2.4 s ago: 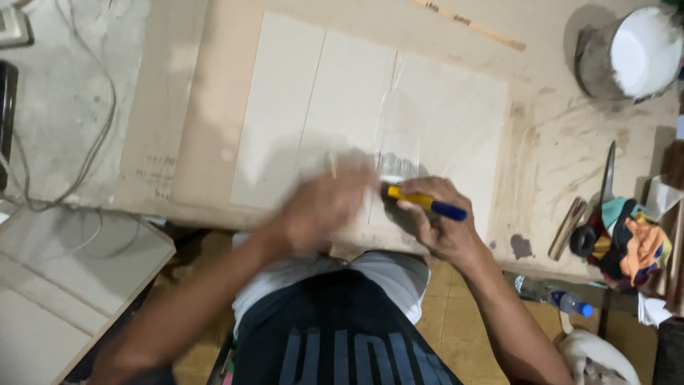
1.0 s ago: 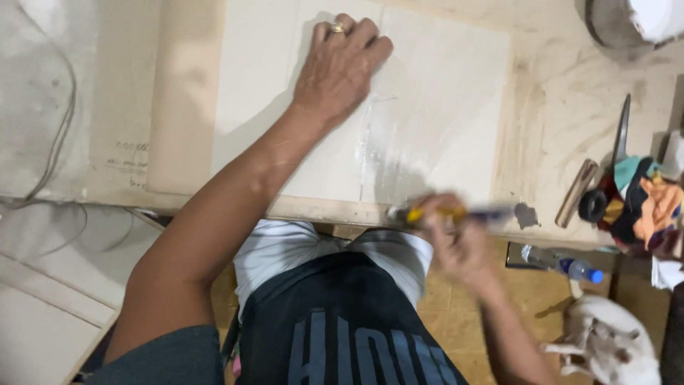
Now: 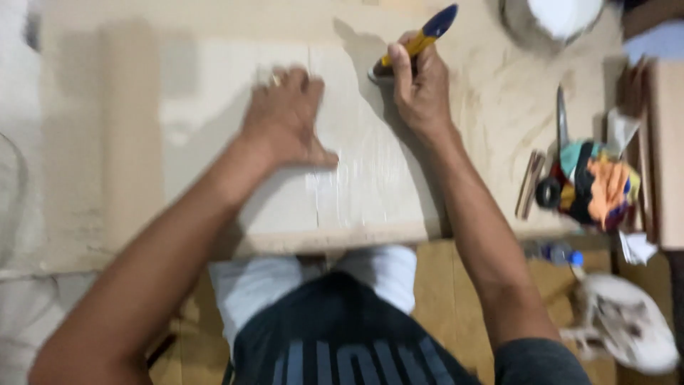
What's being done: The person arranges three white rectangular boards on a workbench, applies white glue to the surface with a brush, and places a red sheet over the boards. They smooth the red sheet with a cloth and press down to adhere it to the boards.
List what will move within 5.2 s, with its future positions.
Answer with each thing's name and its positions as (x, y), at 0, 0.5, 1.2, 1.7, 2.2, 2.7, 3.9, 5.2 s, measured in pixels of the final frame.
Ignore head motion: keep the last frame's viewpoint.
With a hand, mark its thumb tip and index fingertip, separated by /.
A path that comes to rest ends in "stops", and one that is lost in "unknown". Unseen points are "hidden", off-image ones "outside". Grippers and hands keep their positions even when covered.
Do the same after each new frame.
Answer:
yellow and blue handled glue brush: (411, 47) (496, 91) (447, 167) (458, 148) (465, 222) (426, 175) (396, 141) (573, 1)
narrow white board strip: (242, 122) (242, 122) (242, 122) (242, 122) (242, 122) (242, 122) (242, 122) (243, 149)
left hand: (334, 166)/(317, 99) (336, 166)/(318, 96) (335, 166)/(318, 93) (334, 171)/(313, 95) (339, 166)/(315, 87) (341, 169)/(319, 94) (339, 166)/(321, 98) (259, 247)/(220, 227)
right hand: (397, 62)/(396, 67) (467, 99)/(459, 106) (432, 162)/(428, 165) (446, 146)/(437, 150) (448, 217)/(443, 220) (412, 177)/(410, 176) (380, 148)/(383, 141) outside

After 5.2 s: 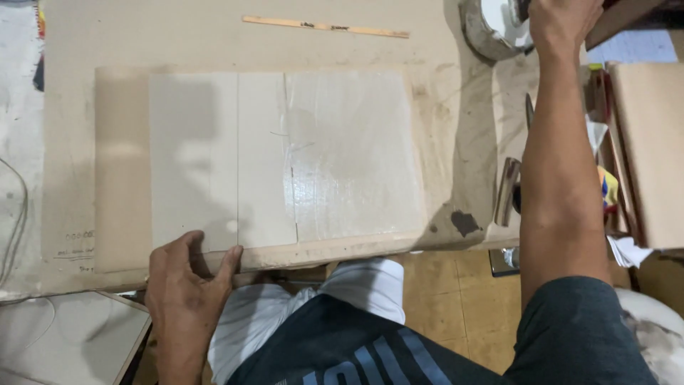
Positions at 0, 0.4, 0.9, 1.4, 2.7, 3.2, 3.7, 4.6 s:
yellow and blue handled glue brush: (519, 11) (541, 34) (522, 43) (219, 207) (366, 71) (399, 161) (254, 105) outside
narrow white board strip: (223, 163) (220, 170) (205, 181) (196, 189) outside (255, 194) (238, 177) (243, 188)
left hand: (236, 253)/(198, 234) (227, 255)/(191, 235) (205, 245)/(202, 258) (202, 263)/(222, 268) outside (211, 114)/(228, 78) (263, 253)/(257, 232) (267, 220)/(256, 192)
right hand: (541, 3)/outside (589, 25)/(595, 17) (521, 23)/(516, 27) (212, 224)/(204, 208) (350, 84)/(356, 67) (382, 175)/(384, 155) (251, 124)/(250, 116) outside

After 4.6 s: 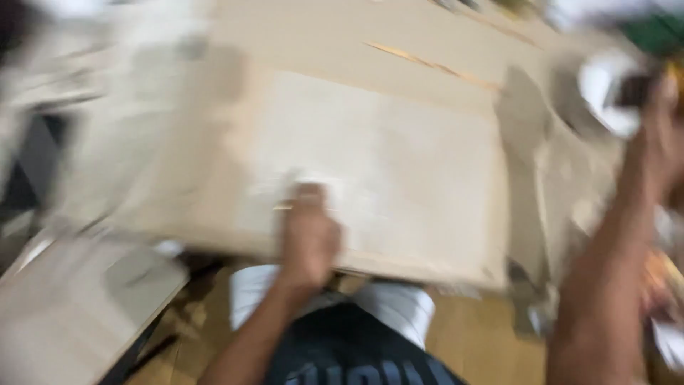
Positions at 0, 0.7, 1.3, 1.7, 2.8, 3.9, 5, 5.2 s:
yellow and blue handled glue brush: (652, 90) (622, 99) (620, 126) (482, 142) (298, 41) (322, 170) (337, 85) (342, 176)
narrow white board strip: (312, 187) (204, 124) (202, 124) (171, 137) stops
left hand: (326, 222)/(323, 194) (208, 200)/(187, 198) (219, 212)/(205, 186) (309, 275)/(300, 237) (279, 233)/(285, 235) (281, 235)/(291, 236) (285, 237)/(293, 239) (290, 237)/(297, 237)
right hand: (662, 81)/(672, 70) (636, 79)/(636, 86) (680, 132)/(678, 145) (463, 154)/(480, 149) (294, 68)/(288, 57) (319, 152)/(316, 155) (326, 104)/(325, 109) (332, 171)/(342, 176)

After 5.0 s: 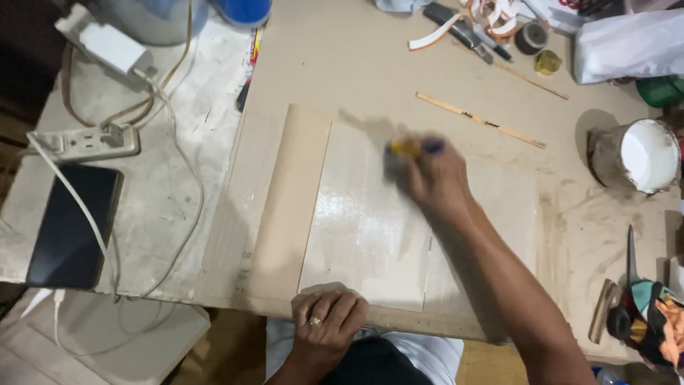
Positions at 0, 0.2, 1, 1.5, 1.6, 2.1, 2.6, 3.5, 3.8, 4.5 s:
yellow and blue handled glue brush: (408, 149) (400, 233) (434, 206) (441, 278) (447, 210) (431, 203) (401, 116) (360, 245) (361, 286) (328, 252)
left hand: (352, 302)/(360, 304) (355, 301)/(361, 301) (347, 296)/(360, 301) (345, 296)/(361, 300) (340, 295)/(360, 299) (337, 295)/(359, 297) (349, 296)/(360, 297) (338, 164)/(333, 180) (323, 158)/(340, 176) (333, 154)/(337, 165)
right hand: (397, 167)/(392, 169) (391, 227)/(399, 232) (425, 211)/(415, 218) (451, 264)/(434, 264) (474, 201)/(447, 233) (428, 196)/(435, 223) (397, 136)/(391, 131) (348, 251)/(345, 239) (341, 293)/(335, 290) (332, 259)/(322, 246)

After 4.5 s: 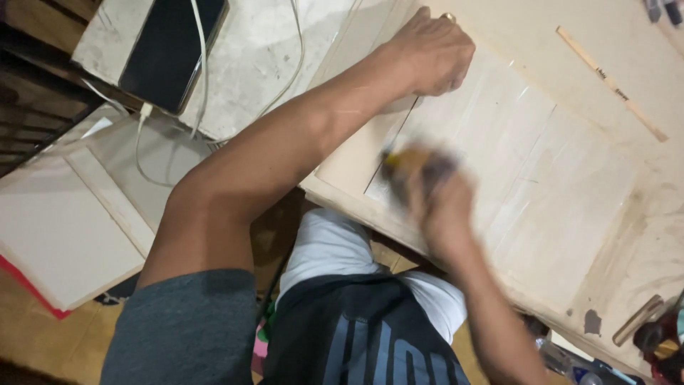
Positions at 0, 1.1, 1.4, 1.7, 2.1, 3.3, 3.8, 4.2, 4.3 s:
yellow and blue handled glue brush: (411, 164) (526, 172) (464, 263) (519, 224) (491, 246) (524, 227) (497, 166) (529, 70) (549, 34)
left hand: (437, 69)/(437, 82) (422, 124)/(418, 98) (422, 131)/(423, 97) (427, 132)/(429, 92) (424, 133)/(423, 99) (427, 125)/(436, 85) (431, 127)/(445, 89) stops
right hand: (415, 171)/(405, 156) (491, 180)/(484, 169) (459, 259)/(451, 247) (498, 228)/(497, 223) (509, 247)/(488, 258) (488, 239)/(490, 225) (504, 164)/(504, 158) (509, 88)/(521, 71) (520, 56)/(533, 37)

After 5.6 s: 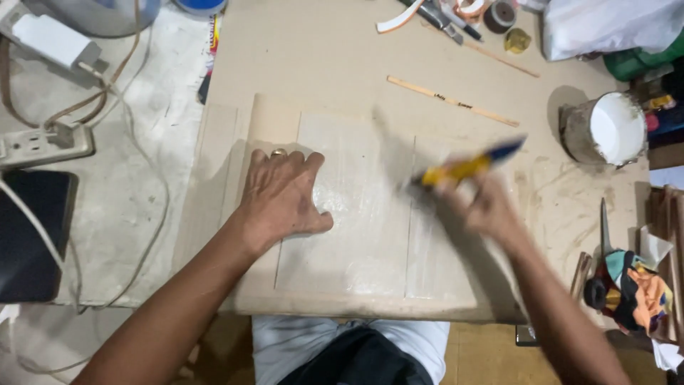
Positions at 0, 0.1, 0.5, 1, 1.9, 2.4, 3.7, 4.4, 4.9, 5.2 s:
yellow and blue handled glue brush: (457, 170) (420, 190) (417, 228) (600, 240) (631, 192) (631, 192) (631, 192) (631, 192) hidden hidden
white rectangular board: (462, 225) (462, 225) (462, 225) (462, 225) (462, 225) (462, 225) (481, 232) (458, 223) (459, 216) (460, 214)
left hand: (327, 214)/(312, 173) (325, 217)/(313, 173) (326, 220)/(309, 169) (331, 219)/(325, 163) (388, 261)/(393, 202) (390, 260)/(398, 215) (384, 261)/(401, 199) (390, 259)/(412, 196) (386, 260)/(403, 197) (386, 260)/(404, 197)
right hand: (447, 177)/(444, 160) (420, 191)/(412, 179) (412, 231)/(403, 229) (580, 237)/(586, 237) (540, 230)/(530, 217) (532, 233)/(524, 224) (540, 245)/(544, 223) (513, 224)/(516, 209) (506, 223)/(514, 211) (506, 223)/(514, 211)

